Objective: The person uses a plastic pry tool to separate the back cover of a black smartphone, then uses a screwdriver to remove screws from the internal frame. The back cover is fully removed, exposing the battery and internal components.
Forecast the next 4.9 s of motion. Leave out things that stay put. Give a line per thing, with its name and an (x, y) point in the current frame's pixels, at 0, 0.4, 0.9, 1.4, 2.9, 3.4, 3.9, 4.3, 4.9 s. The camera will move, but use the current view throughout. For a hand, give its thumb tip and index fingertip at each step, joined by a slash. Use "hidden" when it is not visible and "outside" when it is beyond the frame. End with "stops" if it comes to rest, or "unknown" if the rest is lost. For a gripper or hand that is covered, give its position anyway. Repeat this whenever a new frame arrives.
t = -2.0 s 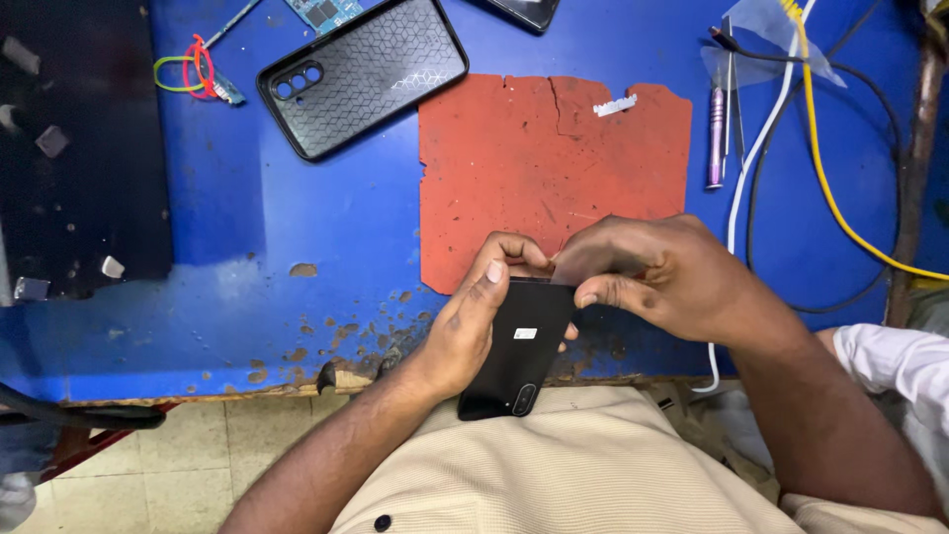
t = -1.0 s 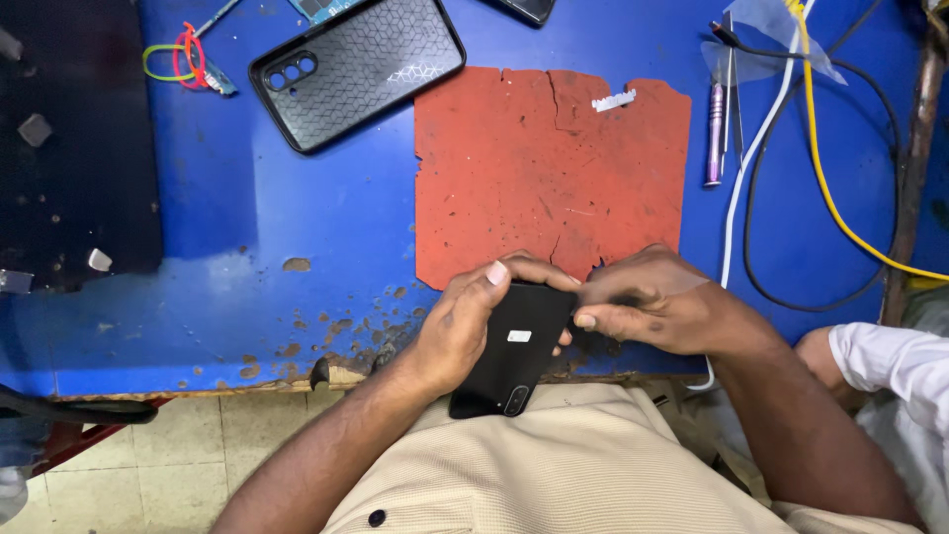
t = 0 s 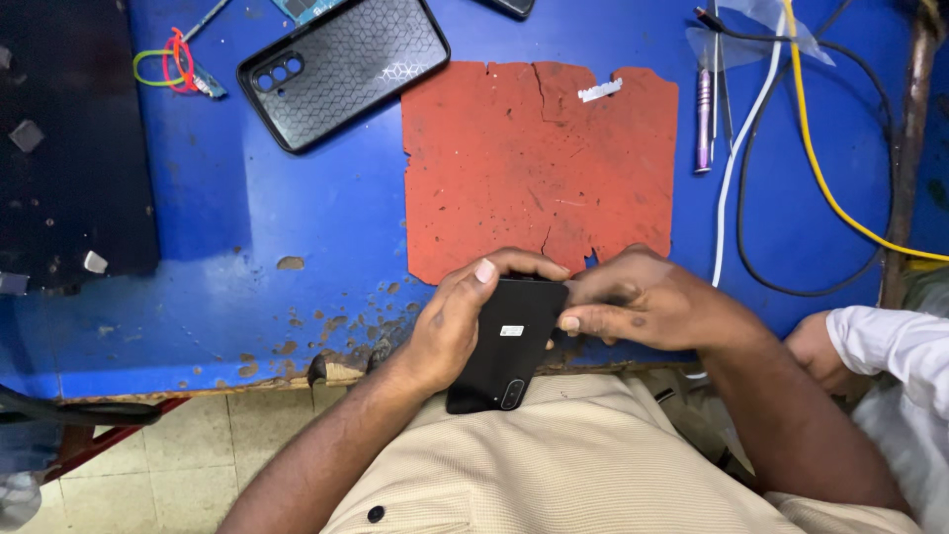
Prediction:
clear plastic pry sheet: (599, 291) (575, 278) (577, 273) (578, 263) (578, 273) (553, 250) (560, 247) (576, 268) (563, 282)
left hand: (485, 260)/(552, 277) (470, 257)/(535, 267) (467, 253)/(527, 264) (468, 251)/(528, 261) (476, 254)/(534, 266) (478, 259)/(533, 276) (473, 260)/(527, 268) (470, 258)/(523, 272) (471, 261)/(533, 274)
right hand: (570, 322)/(567, 325) (560, 274)/(560, 272) (557, 270)/(567, 270) (561, 287)/(554, 256) (553, 274)/(559, 271) (532, 275)/(550, 275) (565, 285)/(550, 248) (573, 310)/(551, 245) (528, 272)/(537, 273)

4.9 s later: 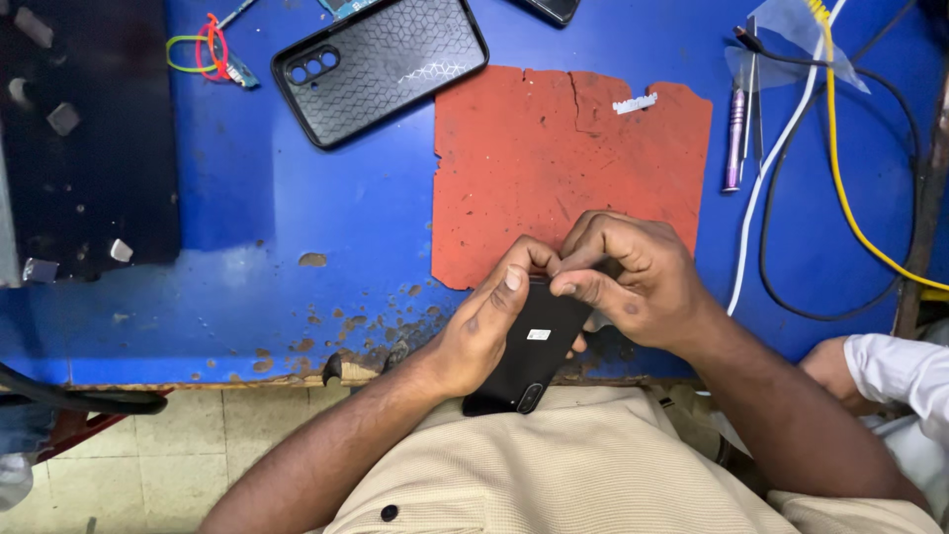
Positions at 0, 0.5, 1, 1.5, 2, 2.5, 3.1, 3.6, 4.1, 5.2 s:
clear plastic pry sheet: (596, 294) (597, 268) (596, 262) (602, 277) (602, 276) (588, 268) (569, 242) (597, 257) (617, 239) (617, 316)
left hand: (508, 267)/(563, 283) (514, 267)/(571, 278) (516, 270)/(556, 286) (520, 273)/(559, 288) (517, 272)/(556, 284) (514, 269)/(553, 285) (525, 270)/(561, 286) (505, 263)/(546, 278) (492, 260)/(551, 259) (487, 285)/(554, 300)
right hand: (561, 281)/(569, 283) (566, 264)/(567, 260) (579, 288)/(585, 290) (585, 290)/(597, 294) (581, 292)/(601, 297) (566, 284)/(583, 290) (546, 265)/(562, 266) (594, 291)/(593, 280) (595, 292)/(598, 275) (583, 351)/(571, 347)

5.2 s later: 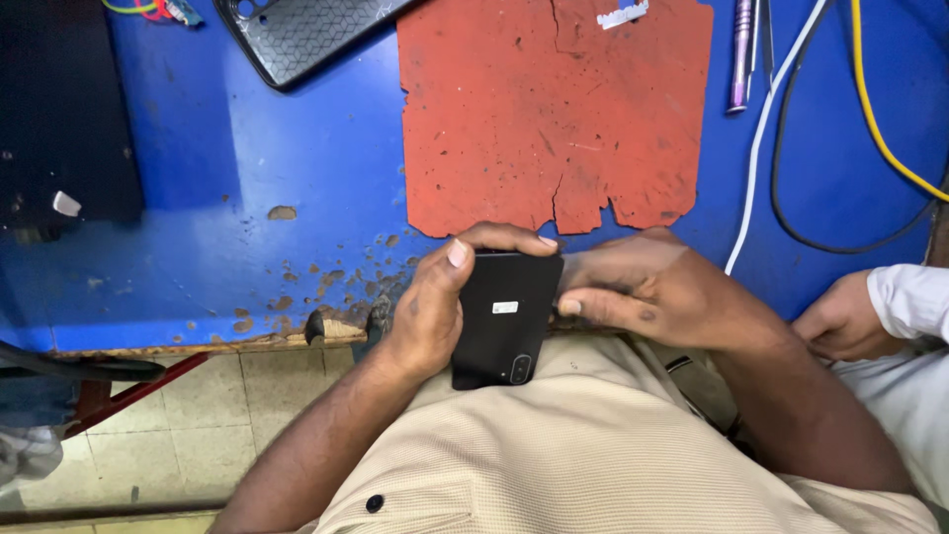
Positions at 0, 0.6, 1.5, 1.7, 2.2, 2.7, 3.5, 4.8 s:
clear plastic pry sheet: (608, 270) (590, 284) (577, 252) (571, 260) (585, 272) (563, 240) (583, 239) (554, 221)
left hand: (456, 242)/(537, 256) (457, 248)/(536, 259) (456, 245)/(538, 254) (473, 261)/(553, 263) (470, 253)/(549, 245) (488, 245)/(557, 260) stops
right hand: (570, 309)/(560, 306) (556, 320)/(554, 310) (563, 289)/(564, 287) (570, 270)/(585, 270) (564, 257)/(574, 255) (538, 255)/(551, 251) (594, 273)/(563, 216) (550, 238)/(548, 192)

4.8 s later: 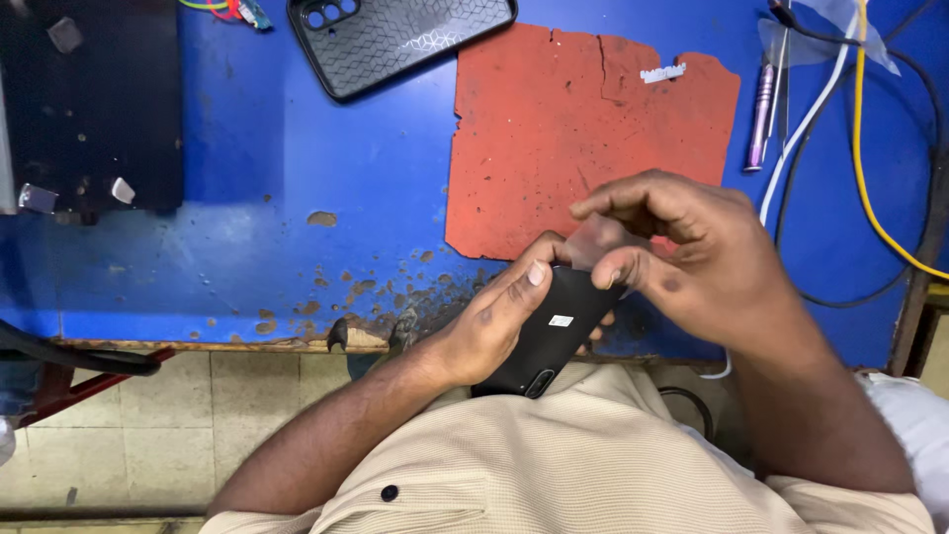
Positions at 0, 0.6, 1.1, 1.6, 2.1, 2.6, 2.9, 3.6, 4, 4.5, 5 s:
black smartphone: (549, 331) (549, 332) (554, 334) (556, 327) (556, 331) (560, 333) (563, 335) (566, 344) (568, 335) (571, 344) (564, 338)
clear plastic pry sheet: (599, 243) (591, 247) (569, 235) (598, 238) (611, 241) (608, 251) (619, 256) (616, 285) (635, 246) (649, 275) (650, 242)
left hand: (535, 260)/(587, 276) (545, 264)/(585, 289) (542, 272)/(586, 257) (531, 255)/(590, 261) (539, 261)/(601, 263) (544, 268)/(606, 264) (559, 269)/(604, 284) (587, 281)/(612, 322) (560, 274)/(609, 274) (581, 289)/(620, 294) (576, 255)/(604, 286)
right hand: (595, 258)/(595, 216) (564, 260)/(590, 258) (569, 254)/(593, 258) (584, 253)/(583, 251) (586, 248)/(598, 248) (591, 255)/(591, 260) (604, 262)/(601, 266) (594, 277)/(600, 273) (618, 263)/(612, 251) (631, 273)/(629, 279) (620, 267)/(625, 257)

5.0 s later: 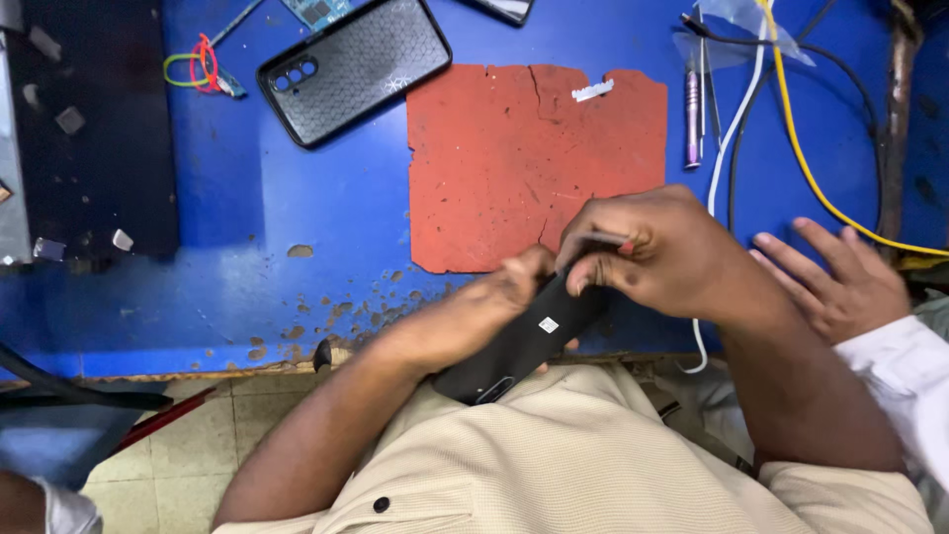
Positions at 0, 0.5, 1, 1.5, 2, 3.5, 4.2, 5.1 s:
black smartphone: (526, 338) (429, 229) (443, 246) (460, 247) (475, 250) (454, 255) (458, 261) (455, 263)
clear plastic pry sheet: (598, 242) (563, 262) (572, 291) (575, 284) (583, 280) (570, 290) (564, 290) (561, 284)
left hand: (517, 257)/(568, 288) (272, 220)/(410, 155) (297, 211)/(425, 173) (309, 230)/(418, 178) (316, 248)/(426, 189) (323, 243)/(434, 195) (331, 245)/(440, 209) (341, 245)/(436, 192)
right hand: (574, 267)/(577, 258) (563, 239)/(553, 223) (555, 265)/(557, 260) (591, 247)/(599, 253) (612, 247)/(618, 252) (567, 263)/(562, 235) (548, 254)/(562, 254) (551, 270)/(562, 264)

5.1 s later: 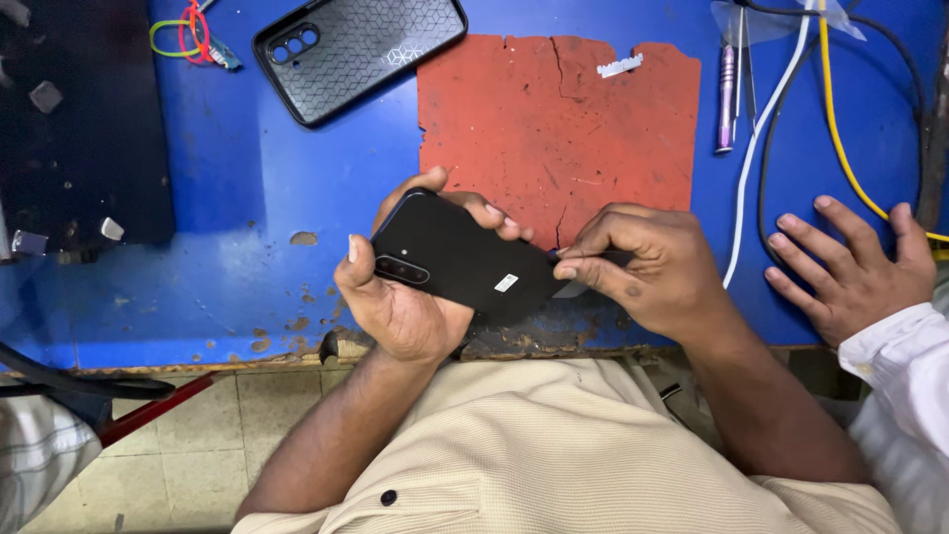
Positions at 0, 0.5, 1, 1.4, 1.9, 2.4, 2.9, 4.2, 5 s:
black smartphone: (464, 258) (465, 259) (469, 261) (466, 258) (469, 258) (465, 219) (466, 199) (461, 178) (465, 180)
clear plastic pry sheet: (574, 279) (586, 263) (596, 248) (597, 253) (594, 259) (582, 304) (603, 283) hidden (621, 207)
left hand: (344, 240)/(444, 183) (339, 234)/(446, 188) (345, 241)/(453, 189) (343, 239)/(451, 190) (342, 236)/(449, 190) (314, 199)/(411, 121) (445, 190)/(389, 112) (519, 224)/(486, 158) (518, 256)/(456, 143)
right hand: (564, 265)/(576, 258) (555, 252)/(573, 256) (571, 248)/(569, 232) (562, 264)/(571, 257) (559, 261)/(567, 259) (571, 241)/(578, 214) (598, 218)/(586, 181) (550, 233)/(558, 213) (550, 236)/(559, 231)

